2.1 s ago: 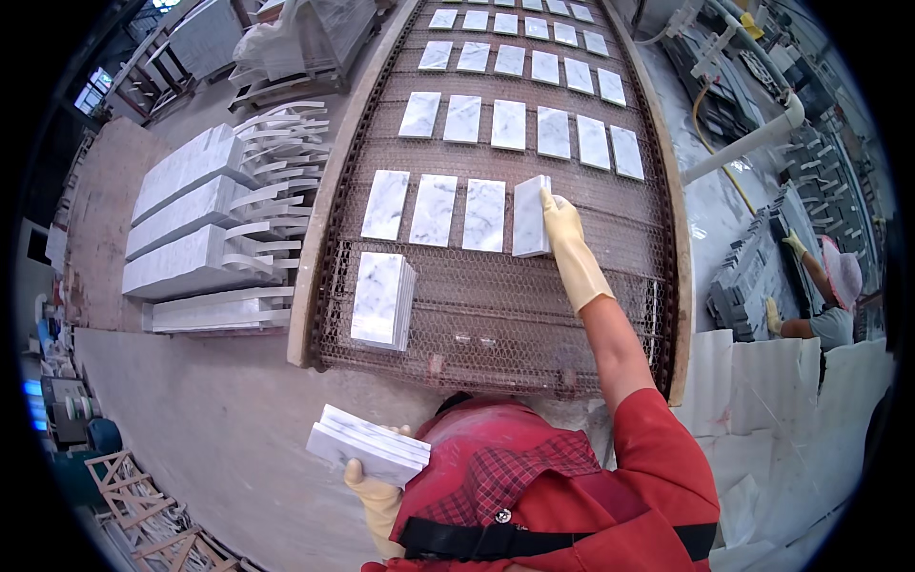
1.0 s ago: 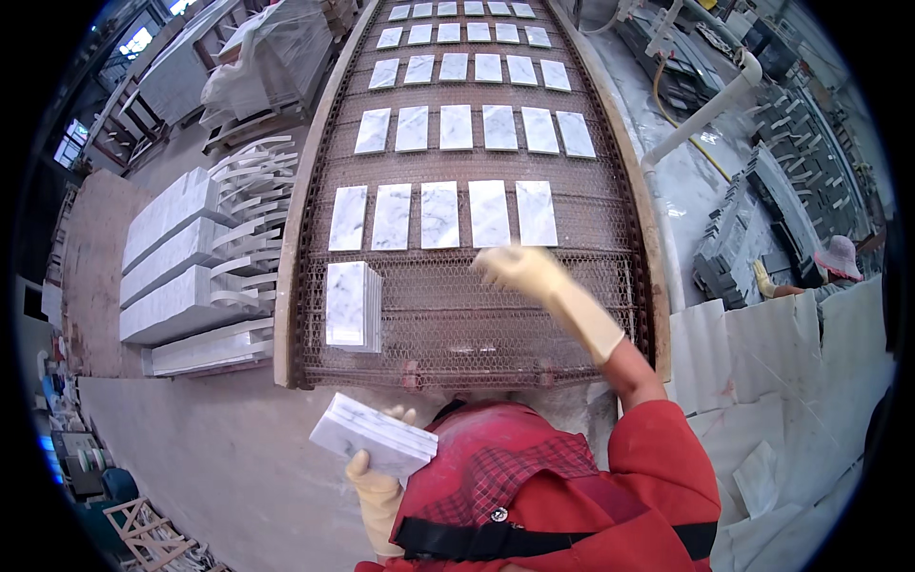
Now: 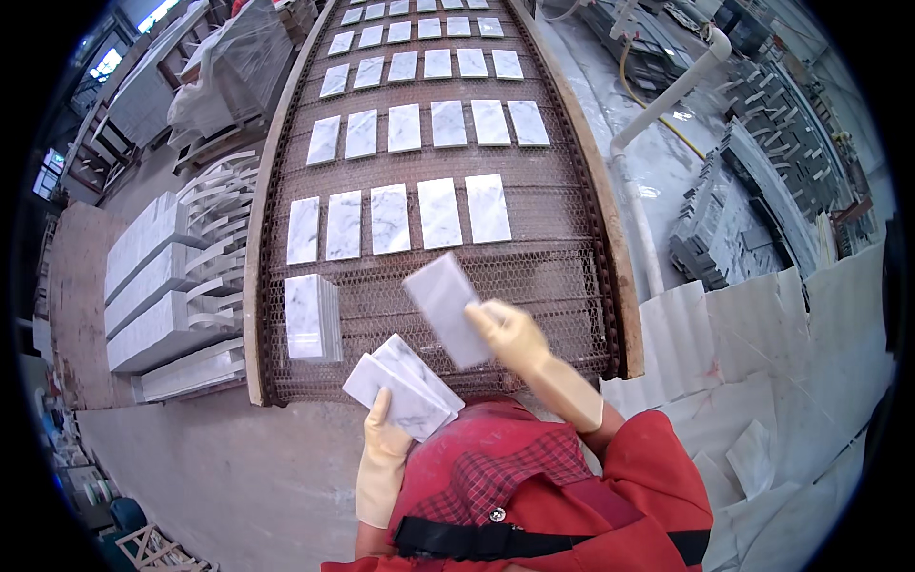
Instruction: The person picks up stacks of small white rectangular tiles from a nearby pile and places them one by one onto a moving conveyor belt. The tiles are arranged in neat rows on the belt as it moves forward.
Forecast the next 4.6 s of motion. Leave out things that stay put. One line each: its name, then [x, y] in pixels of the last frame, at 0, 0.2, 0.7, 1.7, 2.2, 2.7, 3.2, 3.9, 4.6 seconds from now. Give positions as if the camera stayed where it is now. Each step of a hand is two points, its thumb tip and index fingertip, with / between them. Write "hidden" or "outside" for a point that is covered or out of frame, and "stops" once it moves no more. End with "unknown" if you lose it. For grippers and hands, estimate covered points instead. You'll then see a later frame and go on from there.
white marble tile: [450, 310] [515, 221] [536, 209] stops
white marble tile: [422, 372] [409, 385] [400, 403] [421, 347] [425, 337] stops
white marble tile: hidden hidden hidden [438, 332] [472, 322] [483, 326] stops
white marble tile: [393, 399] [385, 413] [376, 428] [362, 415] [374, 413] [390, 411] [440, 387] [552, 317] [554, 321]
left hand: [377, 393]/[400, 373] [371, 408]/[390, 385] [363, 428]/[381, 402] [334, 413]/[351, 389] [347, 412]/[364, 389] [367, 407]/[387, 385] [411, 388]/[426, 369] [410, 402]/[424, 381] [408, 405]/[418, 386]
right hand: [468, 309]/[469, 319] [526, 218]/[527, 233] [544, 210]/[556, 200] [433, 340]/[435, 342] [469, 322]/[471, 327] [496, 336]/[507, 326] [453, 391]/[446, 391] [559, 324]/[554, 327] [543, 331]/[545, 316]

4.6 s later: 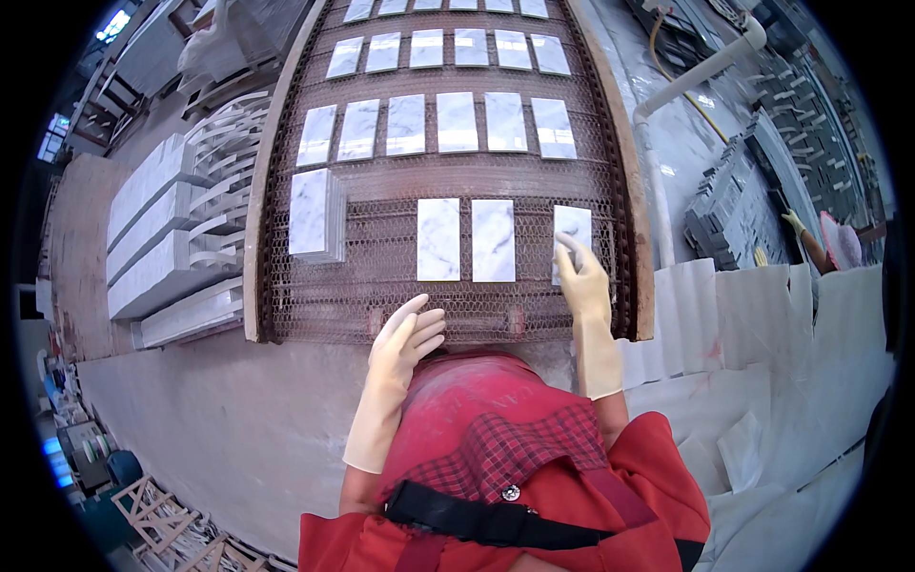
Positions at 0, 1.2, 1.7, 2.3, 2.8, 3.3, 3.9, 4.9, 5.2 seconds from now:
white marble tile: [439, 239] [424, 234] stops
white marble tile: [493, 240] [493, 240] [491, 232] [473, 233] stops
white marble tile: hidden hidden hidden hidden hidden hidden [342, 238] [520, 230] [521, 231]
white marble tile: hidden hidden hidden hidden hidden hidden [332, 241] [415, 323] [392, 325]
left hand: [410, 315]/[423, 299] [448, 246]/[424, 219] [412, 283]/[399, 252] [325, 231]/[300, 206] [337, 217]/[308, 192] [336, 214]/[304, 184] [351, 259]/[315, 220] [421, 344]/[400, 308] [406, 345]/[375, 316]
right hand: [561, 250]/[563, 237] [517, 285]/[527, 261] [473, 248]/[499, 206] [458, 246]/[488, 212] [551, 244]/[579, 227] [556, 239]/[578, 221] [429, 300]/[429, 273] [527, 232]/[533, 219] [546, 235]/[558, 216]

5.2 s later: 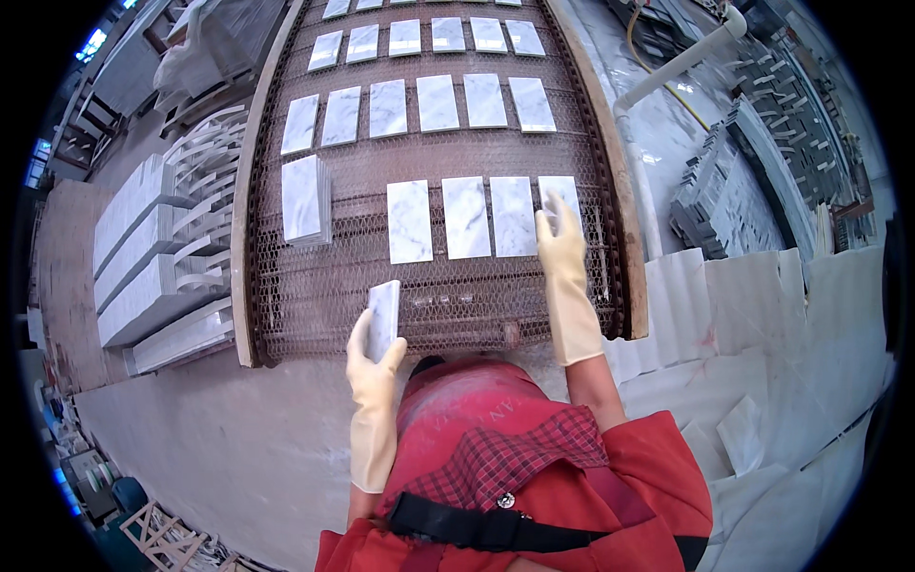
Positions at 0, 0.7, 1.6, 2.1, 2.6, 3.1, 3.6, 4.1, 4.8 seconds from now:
white marble tile: [382, 322] [344, 317] stops
white marble tile: hidden hidden hidden hidden hidden [309, 182] [289, 202] [412, 313] [426, 350]
left hand: [399, 342]/[363, 314] [367, 313]/[342, 291] [425, 236]/[401, 202] [423, 236]/[397, 205] [350, 219]/[323, 193] [334, 204]/[296, 175] [313, 213]/[276, 193] [426, 346]/[390, 304] [369, 323]/[337, 297]
right hand: [541, 215]/[551, 195] [549, 258]/[553, 236] [447, 227]/[475, 188] [436, 234]/[465, 192] [492, 218]/[520, 190] [493, 216]/[518, 186] [455, 290]/[469, 256] [408, 325]/[405, 315] [428, 352]/[422, 343]

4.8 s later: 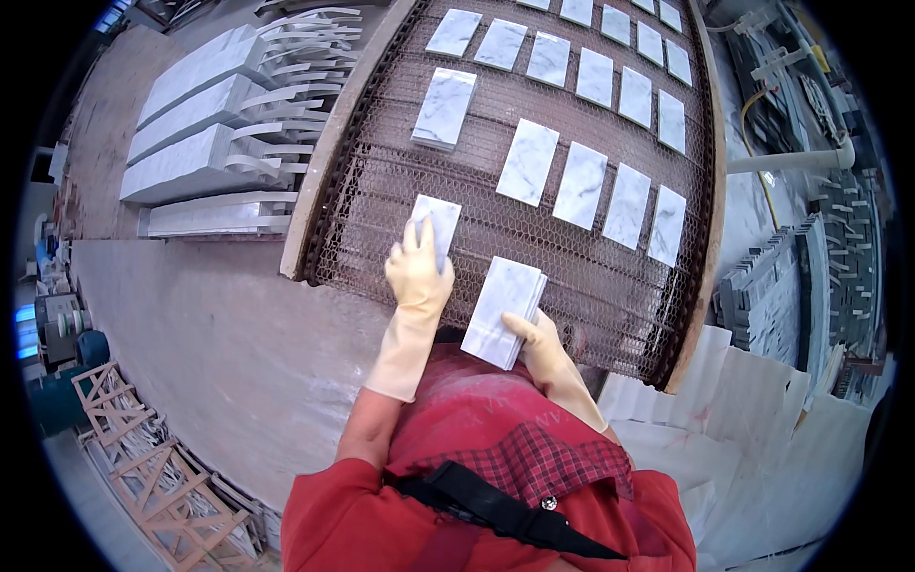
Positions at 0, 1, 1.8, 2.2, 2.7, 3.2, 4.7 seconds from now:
white marble tile: [430, 237] [378, 253] stops
white marble tile: [503, 312] [430, 276] [434, 269] stops
white marble tile: hidden [445, 282] [482, 292] stops
white marble tile: hidden [457, 283] [499, 296] [534, 310] [537, 299] stops
white marble tile: [445, 106] [445, 106] [445, 106] [445, 106] [445, 106] [450, 98] [422, 112]
left hand: [442, 260]/[423, 217] [430, 296]/[418, 268] [449, 297]/[440, 256] [443, 292]/[436, 253] [442, 187]/[422, 150] [470, 124]/[440, 80] [439, 136]/[418, 97]
right hand: [507, 314]/[497, 303] [440, 279]/[442, 276] [495, 288]/[494, 284] [537, 302]/[536, 301] [567, 317]/[579, 296] [546, 334]/[556, 312] [533, 328]/[540, 305]

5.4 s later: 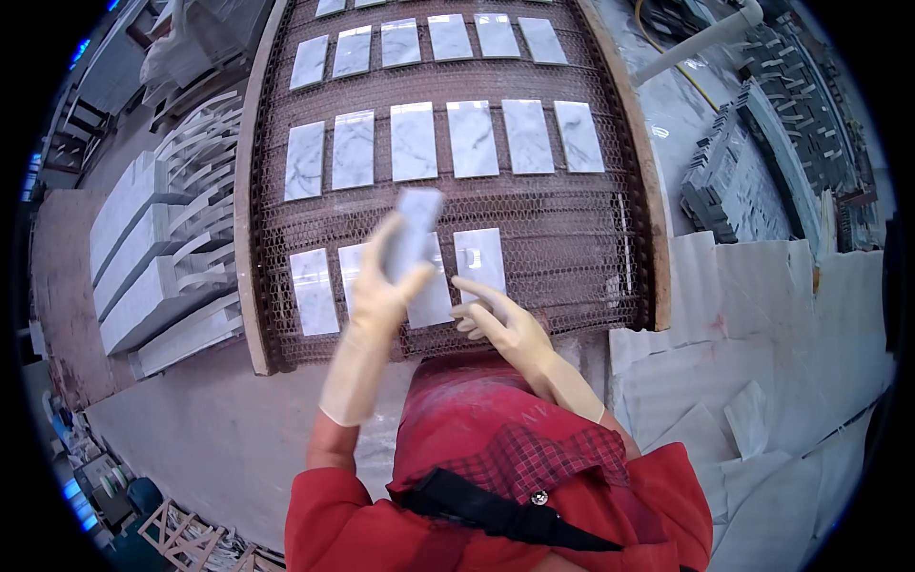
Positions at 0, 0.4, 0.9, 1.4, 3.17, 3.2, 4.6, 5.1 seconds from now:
white marble tile: [427, 292] [427, 292] [415, 269] [419, 252] stops
white marble tile: [412, 235] [530, 288] [526, 263] [535, 241] stops
long flexible white strips: [190, 327] [190, 327] [190, 327] [190, 327] [190, 327] [190, 327] [190, 327] [207, 338]
left hand: [428, 267]/[395, 218] [514, 318]/[502, 280] [438, 296]/[420, 261] [426, 334]/[401, 309] [366, 517]/[353, 510] [360, 512]/[346, 505] [228, 395]/[232, 388] [252, 368]/[259, 364]
right hand: [473, 307]/[461, 285] [536, 284]/[532, 271] [530, 258]/[526, 243] [560, 266]/[564, 238] [358, 488]/[344, 479] [353, 483]/[338, 473] [237, 334]/[235, 311] [241, 315]/[236, 301]

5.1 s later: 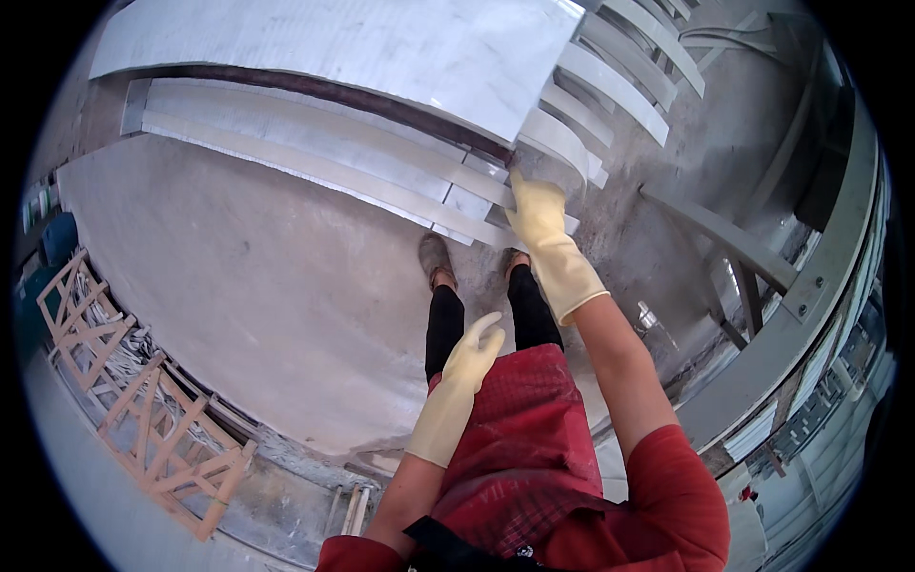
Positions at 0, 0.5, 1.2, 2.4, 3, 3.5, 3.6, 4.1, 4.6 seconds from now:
long flexible white strips: [357, 154] [345, 160] [200, 414] hidden hidden hidden hidden hidden [847, 106]
left hand: [498, 333]/[493, 316] [473, 347]/[467, 330] [262, 317]/[283, 253] unknown
right hand: [512, 211]/[515, 178] [482, 246]/[495, 224] [456, 523]/[430, 504] [696, 571]/[726, 546] [716, 569]/[738, 549] [810, 508]/[823, 478] [851, 455]/[854, 421] unknown

